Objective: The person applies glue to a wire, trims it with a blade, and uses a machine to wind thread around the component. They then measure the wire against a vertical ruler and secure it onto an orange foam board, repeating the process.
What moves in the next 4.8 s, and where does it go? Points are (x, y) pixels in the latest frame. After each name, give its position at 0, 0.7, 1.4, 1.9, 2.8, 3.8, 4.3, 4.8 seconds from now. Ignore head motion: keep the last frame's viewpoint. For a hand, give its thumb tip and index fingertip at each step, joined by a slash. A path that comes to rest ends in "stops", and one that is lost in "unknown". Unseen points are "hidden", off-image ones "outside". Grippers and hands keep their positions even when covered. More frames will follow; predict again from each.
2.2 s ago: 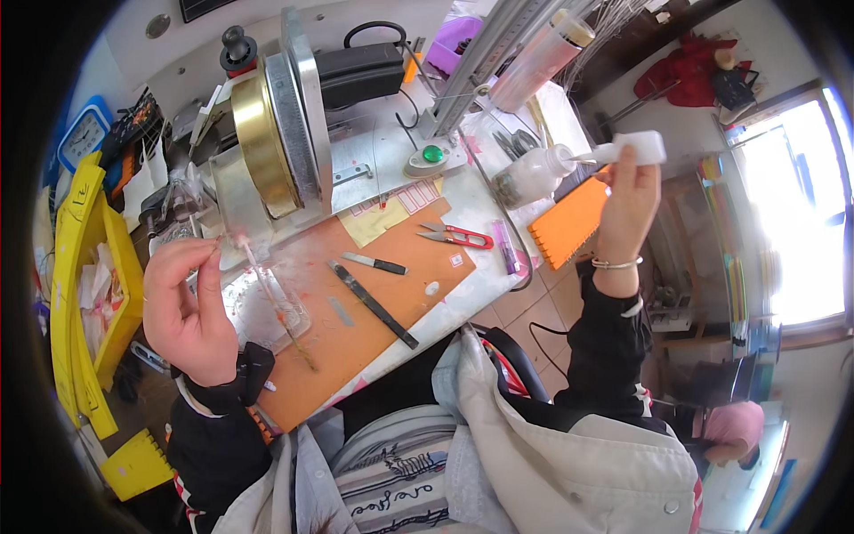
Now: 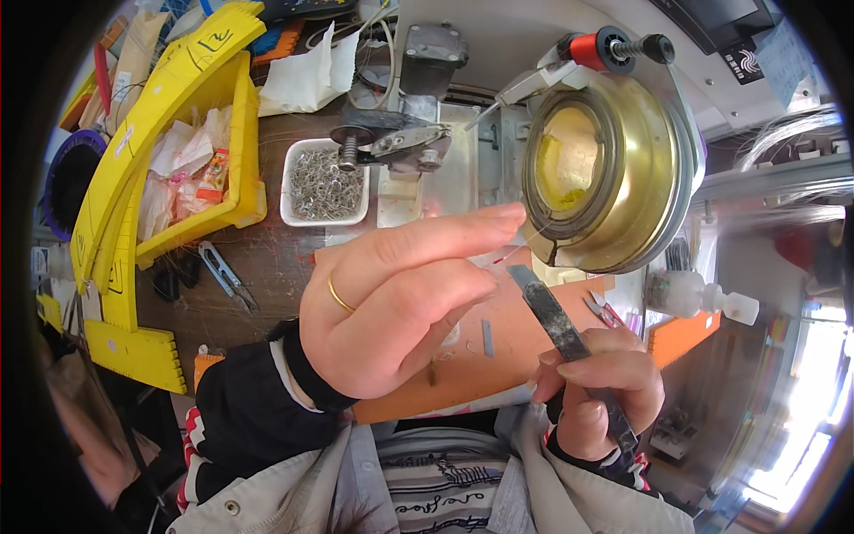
long dark metal blade: (571, 347) (545, 330) (606, 379) (542, 355) stops
thin clear wire: (504, 258) (492, 256) (509, 272) (472, 223) (620, 213) (661, 277) (839, 281) hidden
left hand: (476, 277)/(480, 276) (471, 276)/(478, 273) (470, 289)/(491, 292) (444, 217)/(447, 210) (500, 166)/(529, 115) (604, 346)/(637, 361) (533, 285)/(561, 324) (543, 269)/(560, 300)
right hand: (557, 408)/(564, 366) (523, 372)/(530, 343) (586, 401)/(598, 389) (595, 355)/(614, 324) (630, 228)/(628, 220) (682, 254)/(707, 222) unknown

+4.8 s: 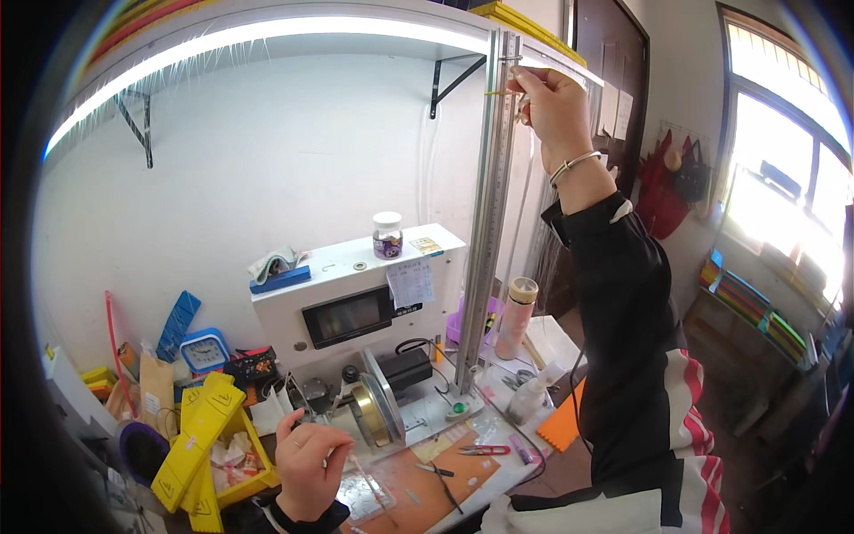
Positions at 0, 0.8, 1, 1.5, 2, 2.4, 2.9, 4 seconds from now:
thin clear wire: (434, 260) (441, 435) (456, 450) (478, 461) (577, 460) (568, 481) (595, 466) (592, 415)
left hand: (344, 442)/(345, 444) (398, 459)/(408, 450) (416, 464)/(427, 454) (462, 465)/(460, 459) (452, 468)/(455, 464) (552, 479)/(560, 470) (586, 467)/(594, 457) (553, 449)/(562, 436)
right hand: (514, 71)/(507, 75) (462, 409)/(461, 406) (480, 444)/(470, 434) (491, 459)/(488, 449) (599, 460)/(594, 461) (607, 466)/(608, 451) (593, 470)/(595, 465) (596, 410)/(597, 413)

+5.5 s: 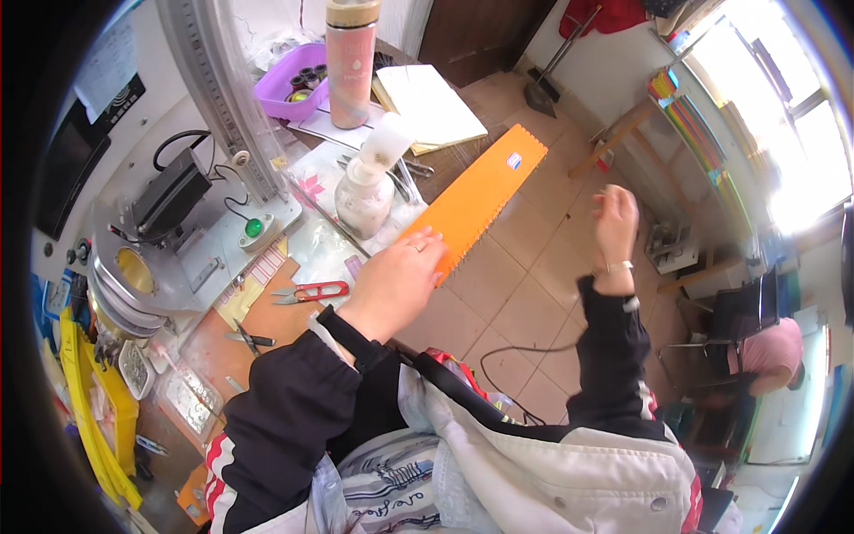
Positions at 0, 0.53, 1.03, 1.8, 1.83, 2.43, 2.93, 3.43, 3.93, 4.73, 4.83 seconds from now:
thin clear wire: hidden hidden hidden hidden (64, 196) (271, 161) (243, 175) (159, 250) (123, 304) (207, 382) (208, 383)
left hand: (434, 273)/(442, 249) (402, 380)/(344, 165) (169, 378)/(189, 357) (242, 369)/(247, 351) (249, 374)/(255, 356) (257, 419)/(244, 368) (247, 410)/(241, 364) (116, 323)/(90, 287) (114, 326)/(80, 278) (200, 406)/(192, 401) (202, 405)/(195, 401)
right hand: (608, 187)/(601, 189) (402, 224)/(382, 222) unknown

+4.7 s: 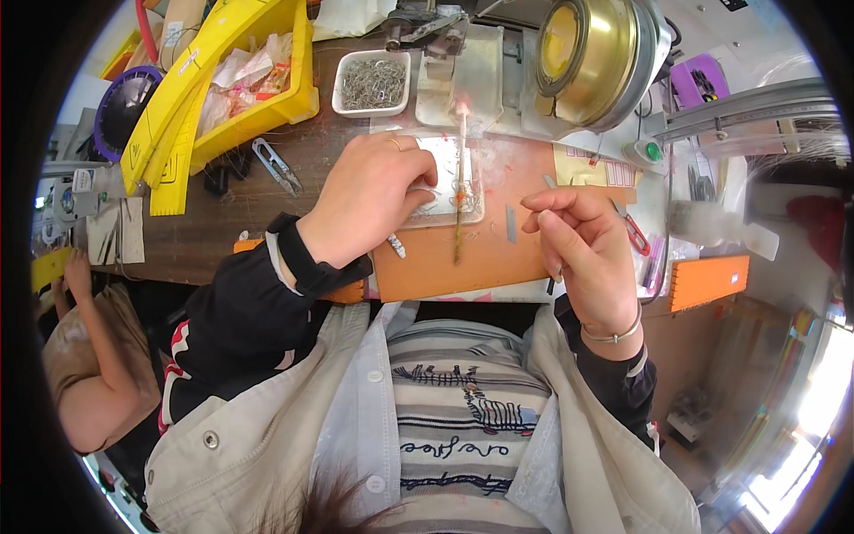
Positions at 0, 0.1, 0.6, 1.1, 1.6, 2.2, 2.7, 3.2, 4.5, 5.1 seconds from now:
thin clear wire: (536, 210) (536, 210) (459, 200) (460, 162) (432, 43) (459, 27) (457, 68) (464, 41) (467, 49) hidden
left hand: (423, 191)/(425, 180) (424, 192)/(426, 183) (437, 210)/(438, 168) (420, 178)/(441, 159) (370, 56)/(363, 38) (418, 19)/outside (446, 29)/(437, 13) (446, 29)/(439, 16) (426, 126)/(388, 46) (502, 96)/(502, 65)
right hand: (541, 215)/(526, 200) (539, 219)/(525, 203) (472, 203)/(482, 193) (472, 148)/(455, 160) (475, 37)/(466, 45) (486, 45)/(489, 52) (452, 124)/(462, 128) (470, 55)/(464, 59) (473, 44)/(475, 50) (432, 114)/(433, 94)

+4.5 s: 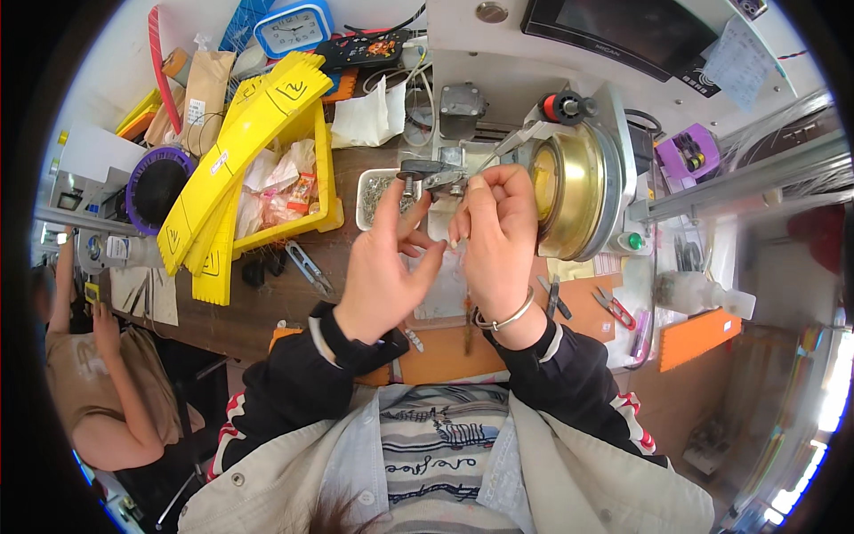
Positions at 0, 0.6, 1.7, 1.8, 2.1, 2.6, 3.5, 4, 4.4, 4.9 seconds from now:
thin glue applicator stick: (468, 324) (468, 324) (468, 324) (468, 324) (468, 324) (468, 324) (468, 324) (468, 324) (466, 295) (519, 288)
thin clear wire: (466, 183) hidden (464, 200) (466, 200) (465, 164) (470, 222) (463, 201) (484, 268) (482, 234) (480, 221)
left hand: (435, 246)/(400, 174) (495, 233)/(494, 203) (386, 194)/(385, 188) (385, 194)/(386, 184) (448, 152)/(463, 130) (441, 265)/(468, 255) (430, 258)/(456, 255) (461, 252)/(484, 242) (459, 236)/(464, 234) (450, 219)/(464, 222)
right hand: (470, 179)/(473, 183) (440, 245)/(440, 224) (472, 211)/(467, 220) (473, 207)/(467, 215) (474, 165)/(466, 170) (475, 220)/(462, 225) (479, 217)/(466, 225) (485, 307)/(487, 306) (494, 309)/(466, 285) (501, 297)/(503, 274)

